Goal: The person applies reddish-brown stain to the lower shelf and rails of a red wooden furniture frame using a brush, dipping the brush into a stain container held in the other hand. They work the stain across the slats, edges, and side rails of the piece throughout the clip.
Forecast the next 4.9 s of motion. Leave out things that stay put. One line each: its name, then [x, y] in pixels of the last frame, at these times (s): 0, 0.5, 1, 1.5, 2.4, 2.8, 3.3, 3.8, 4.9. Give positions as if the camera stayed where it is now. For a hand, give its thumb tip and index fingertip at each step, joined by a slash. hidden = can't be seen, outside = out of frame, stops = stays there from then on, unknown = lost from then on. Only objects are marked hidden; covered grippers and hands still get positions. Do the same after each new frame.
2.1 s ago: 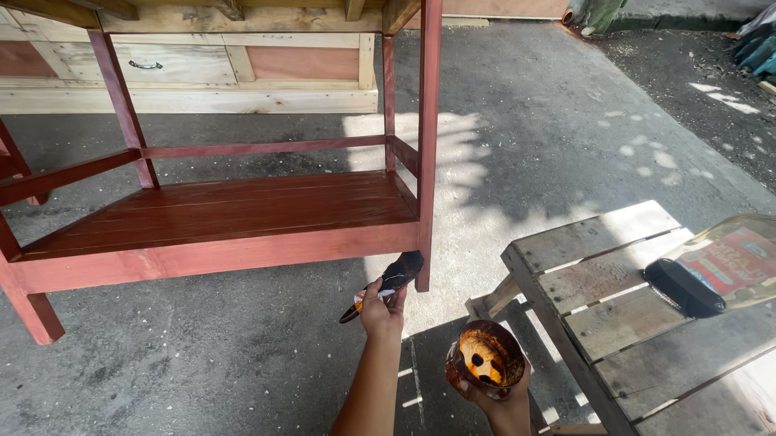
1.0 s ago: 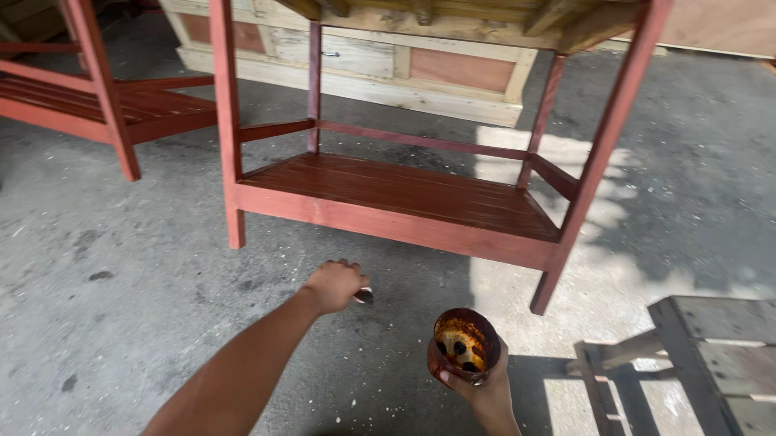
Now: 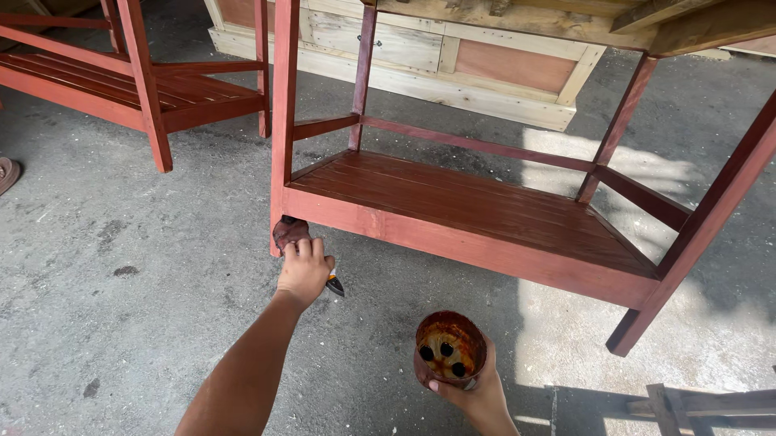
cloth-wrapped paintbrush: [303, 252] [317, 266] [295, 289] [298, 250] [411, 346] [422, 368] [442, 380] [458, 347] [433, 264]
round stain container: [450, 351] [440, 351] [443, 349] [436, 355] [422, 341] [425, 340] [436, 352] [459, 358] [502, 345]
left hand: [321, 269]/[319, 263] [329, 285]/[330, 280] [312, 309]/[315, 304] [316, 269]/[316, 264] [398, 356]/[424, 333] [407, 378]/[434, 369] [428, 388]/[450, 379] [444, 365]/[462, 338] [434, 276]/[426, 264]
right hand: [431, 379]/[466, 331] [422, 382]/[455, 332] [425, 381]/[458, 328] [418, 385]/[451, 332] [401, 372]/[432, 312] [404, 385]/[431, 317] [416, 393]/[446, 333] [432, 382]/[467, 328] [478, 370]/[524, 326]

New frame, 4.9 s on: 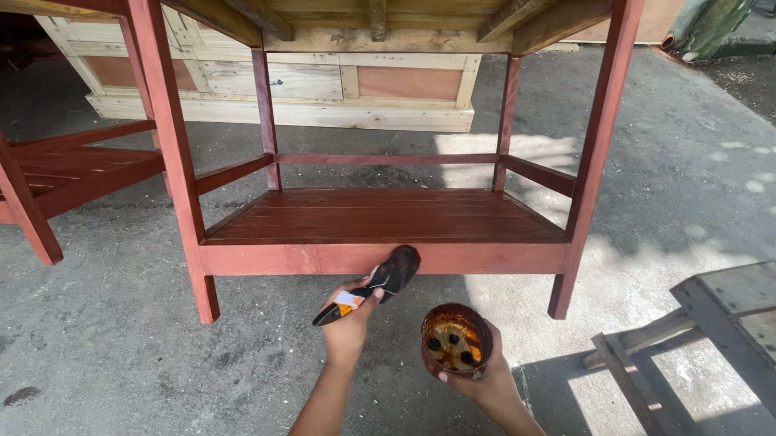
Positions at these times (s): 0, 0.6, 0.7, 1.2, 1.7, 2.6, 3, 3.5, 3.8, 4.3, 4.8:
cloth-wrapped paintbrush: [373, 283] [163, 304] [208, 293] [190, 295] [400, 288] [357, 291] [515, 274] [518, 278] [527, 280] [327, 306] [488, 301]
round stain container: [457, 343] [444, 338] [449, 338] [440, 338] [514, 355] [616, 372] [610, 369] [638, 370] [619, 365] [592, 366] [611, 369]
left hand: [378, 294]/[367, 285] [183, 295]/[165, 296] [221, 293]/[206, 291] [210, 290]/[192, 286] [408, 299]/[401, 282] [362, 296]/[347, 288] [527, 282]/[520, 278] [529, 284]/[521, 276] [533, 290]/[530, 276] [334, 308]/[316, 307] [498, 311]/[495, 306]
right hand: [441, 375]/[472, 318] [431, 368]/[459, 307] [436, 368]/[464, 310] [427, 367]/[453, 308] [500, 381]/[533, 332] [597, 399]/[633, 348] [593, 400]/[625, 344] [617, 402]/[654, 348] [601, 400]/[640, 336] [575, 398]/[606, 339] [590, 400]/[624, 347]

